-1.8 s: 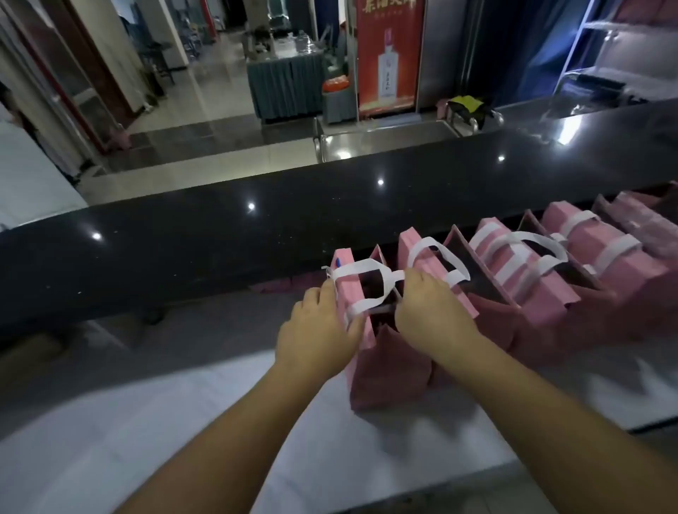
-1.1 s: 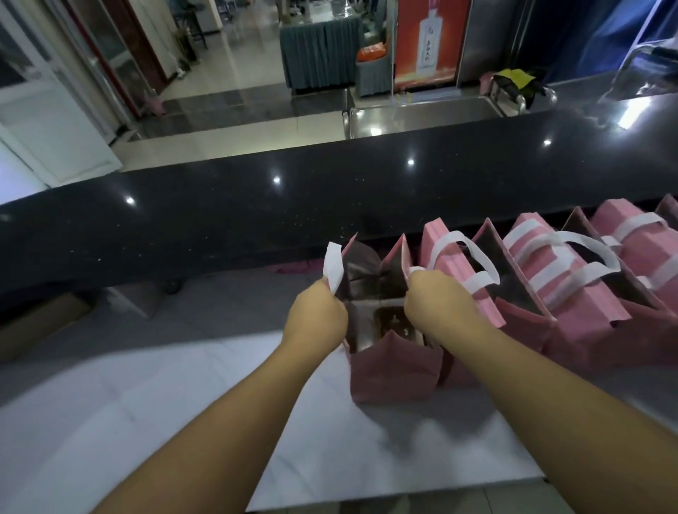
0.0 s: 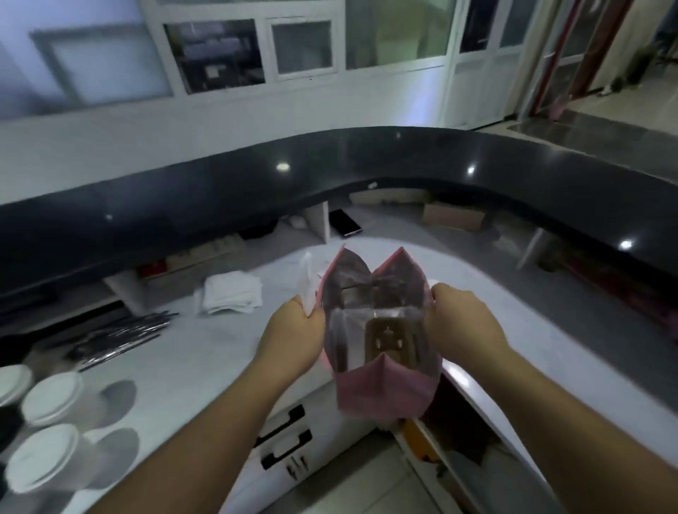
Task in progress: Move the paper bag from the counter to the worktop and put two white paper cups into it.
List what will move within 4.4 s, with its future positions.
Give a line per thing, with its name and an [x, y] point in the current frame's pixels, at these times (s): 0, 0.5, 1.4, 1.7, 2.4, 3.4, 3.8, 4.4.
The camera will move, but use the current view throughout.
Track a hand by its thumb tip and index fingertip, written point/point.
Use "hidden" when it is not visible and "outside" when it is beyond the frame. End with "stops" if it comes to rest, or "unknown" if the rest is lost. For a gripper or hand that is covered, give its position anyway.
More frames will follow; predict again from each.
pink paper bag with white handles: [381, 337] [208, 359] [145, 350] [160, 346] [160, 342] [173, 339] [168, 341] [162, 344]
white paper cup with white lid: [58, 401] [58, 401] [58, 401] [65, 390] [39, 338] [214, 334] [220, 336] [217, 346]
left hand: [318, 297]/[320, 317] [132, 352]/[143, 365] [82, 348]/[85, 335] [58, 381]/[52, 354] [29, 347]/outside [185, 336]/[191, 306] [192, 343]/[196, 311] [193, 357]/[196, 320]
right hand: [430, 307]/[433, 314] [250, 311]/[258, 318] [175, 312]/[182, 315] [175, 310]/[186, 314] [177, 311]/[186, 318] [204, 306]/[213, 317] [207, 308]/[215, 316] [202, 307]/[210, 316]

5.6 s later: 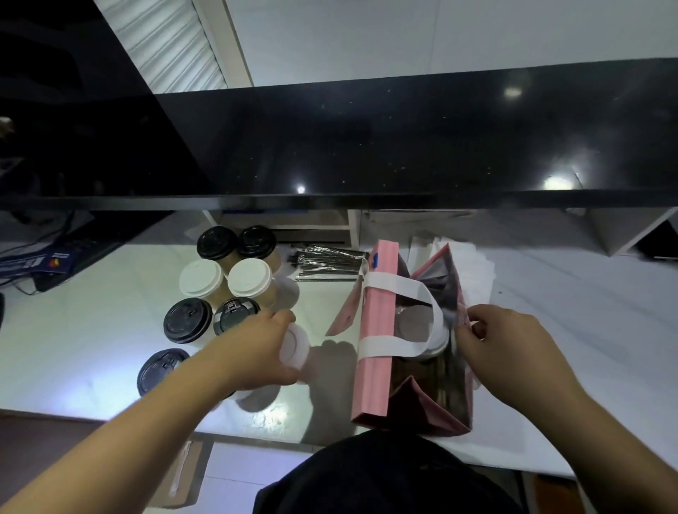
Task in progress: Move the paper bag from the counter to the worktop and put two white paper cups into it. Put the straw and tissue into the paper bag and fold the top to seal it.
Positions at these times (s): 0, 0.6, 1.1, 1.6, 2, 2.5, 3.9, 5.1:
pink paper bag with white handles: [411, 344] [432, 367] [428, 355] [430, 349] [433, 349] [427, 345] [420, 327] [422, 329]
white paper cup with white lid: [290, 348] [457, 320] [448, 345] [441, 347] [445, 393] [433, 396] [423, 375] [423, 375]
left hand: [296, 375]/[295, 320] [445, 364]/[482, 263] [449, 378]/[470, 308] [446, 361]/[430, 324] [427, 403]/[464, 359] [413, 394]/[451, 365] [322, 282]/[327, 281] [337, 294]/[339, 294]
right hand: [458, 320]/[469, 348] [473, 333]/[476, 345] [482, 330]/[496, 357] [490, 334]/[507, 361] [499, 337]/[519, 366] [500, 340]/[514, 365] [465, 302]/[471, 332] [468, 314]/[473, 340]

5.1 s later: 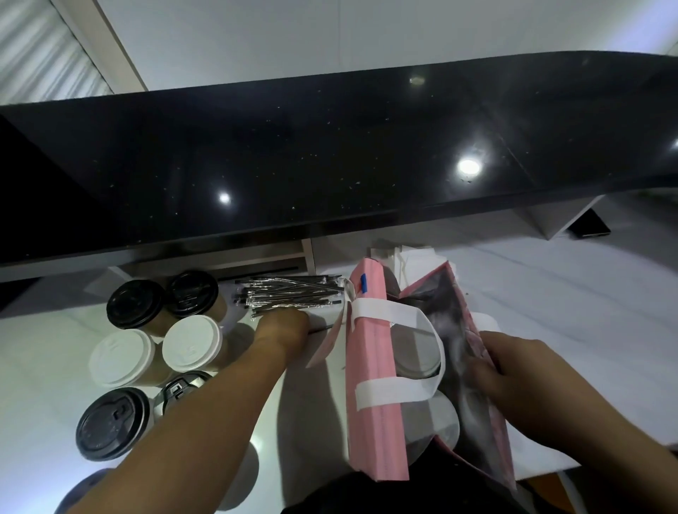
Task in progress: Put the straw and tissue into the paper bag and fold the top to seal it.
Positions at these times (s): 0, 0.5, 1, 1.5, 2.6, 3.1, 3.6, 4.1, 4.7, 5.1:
pink paper bag with white handles: [424, 376] [426, 374] [428, 388] [441, 388] [416, 392] [408, 397] [422, 390] [423, 375] stops
wrapped black straws: [309, 330] [291, 333] [438, 285] [473, 359] hidden hidden hidden hidden hidden hidden
left hand: [303, 331]/[304, 329] [295, 331]/[286, 334] [450, 303]/[458, 298] [459, 371]/[454, 387] [376, 429]/[368, 377] [324, 315]/[334, 336] [344, 310]/[354, 319] [344, 313]/[356, 316] [343, 308]/[353, 314] [340, 308]/[352, 316]
right hand: [471, 350]/[485, 382] [472, 346]/[490, 378] [478, 347]/[490, 377] [505, 359]/[515, 386] [455, 292]/[446, 275] [504, 366]/[496, 385] [511, 305]/[497, 309] [427, 289]/[417, 269] [432, 297]/[428, 296] [438, 285]/[448, 297]

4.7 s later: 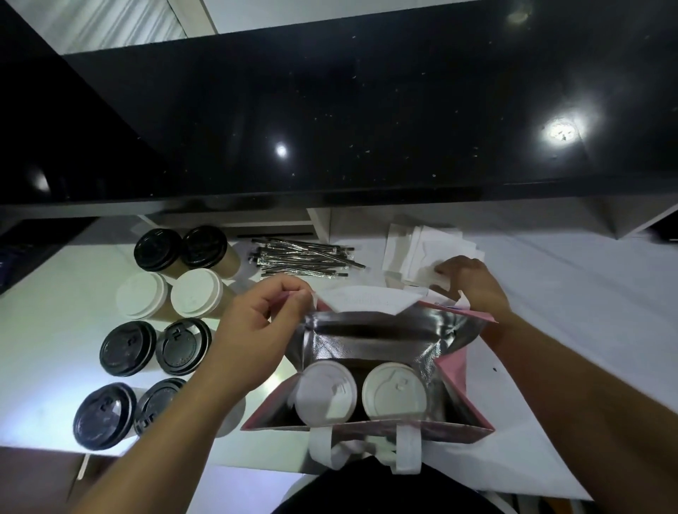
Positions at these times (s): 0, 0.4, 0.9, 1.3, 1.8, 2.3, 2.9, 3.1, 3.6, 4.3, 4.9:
pink paper bag with white handles: [373, 371] [372, 371] [374, 370] [372, 378] [360, 391] [353, 412] [365, 406] [366, 402] [370, 396] [375, 398] [378, 401]
white tissue: [443, 256] [442, 254] [461, 243] [478, 301] [345, 341] [333, 394] [345, 396] hidden hidden hidden hidden
left hand: [303, 291]/[314, 299] [302, 290]/[313, 300] [301, 281]/[313, 285] [301, 276]/[313, 283] [300, 278]/[311, 292] [299, 298]/[309, 307] [287, 439]/[302, 371] [281, 404]/[310, 374] [294, 373]/[297, 328] [298, 372]/[321, 366] [381, 357]/[395, 338]
right hand: [443, 286]/[440, 284] [450, 275]/[456, 290] [484, 237]/[472, 251] [526, 291]/[496, 301] [371, 345]/[357, 329] [357, 387]/[343, 374] [443, 451]/[432, 381] [447, 417]/[421, 369] [452, 380]/[450, 338] [453, 375]/[449, 357] [402, 362]/[399, 352]

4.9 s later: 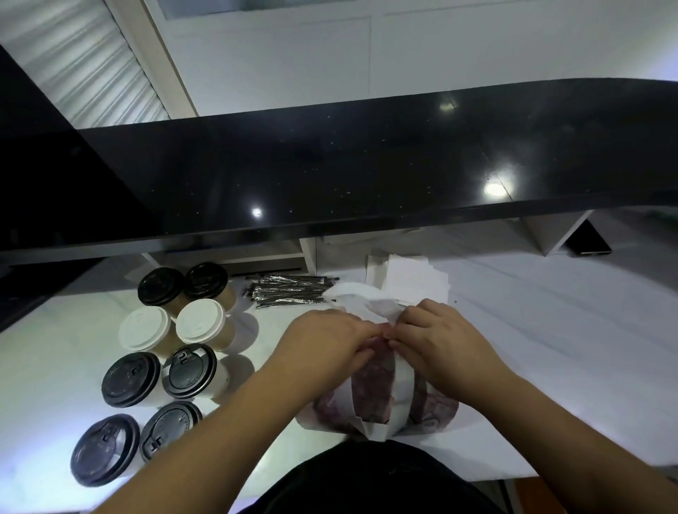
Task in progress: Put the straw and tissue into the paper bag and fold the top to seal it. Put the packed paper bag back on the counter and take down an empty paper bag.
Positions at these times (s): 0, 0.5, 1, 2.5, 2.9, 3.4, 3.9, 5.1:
pink paper bag with white handles: [378, 379] [379, 380] [377, 378] [362, 258] [245, 130] [200, 133] [194, 144] [198, 140]
left hand: [378, 338]/[387, 325] [381, 339]/[384, 334] [301, 342]/[312, 330] [228, 283]/[247, 239] [173, 157]/[156, 112] [145, 151]/[148, 123] [138, 158]/[137, 136] [525, 412]/[522, 345]
right hand: [394, 346]/[391, 338] [428, 347]/[425, 338] [444, 349]/[439, 341] [329, 57]/[353, 98] outside [166, 43]/[154, 35] [140, 56]/[146, 37] [570, 448]/[609, 394]

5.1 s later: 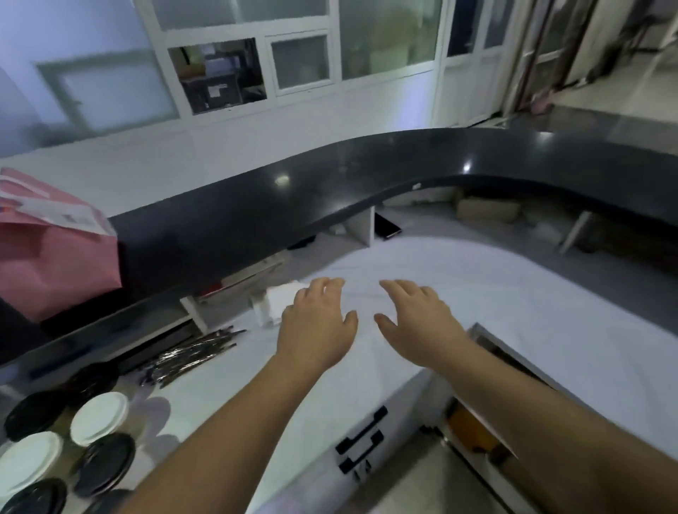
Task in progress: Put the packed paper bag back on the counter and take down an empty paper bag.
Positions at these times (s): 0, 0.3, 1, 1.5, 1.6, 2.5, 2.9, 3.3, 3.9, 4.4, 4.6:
pink paper bag with white handles: hidden outside outside outside outside outside outside [603, 375] [391, 361] [287, 377] [262, 388]
left hand: [352, 306]/[339, 276] [553, 357]/[530, 314] outside outside outside outside outside [618, 325]/[636, 356] [352, 340]/[364, 374] [223, 360]/[235, 385] [184, 372]/[191, 397]
right hand: [377, 310]/[384, 278] [587, 366]/[591, 328] outside outside outside outside outside outside [435, 301]/[456, 317] [306, 314]/[316, 324] [280, 322]/[291, 331]

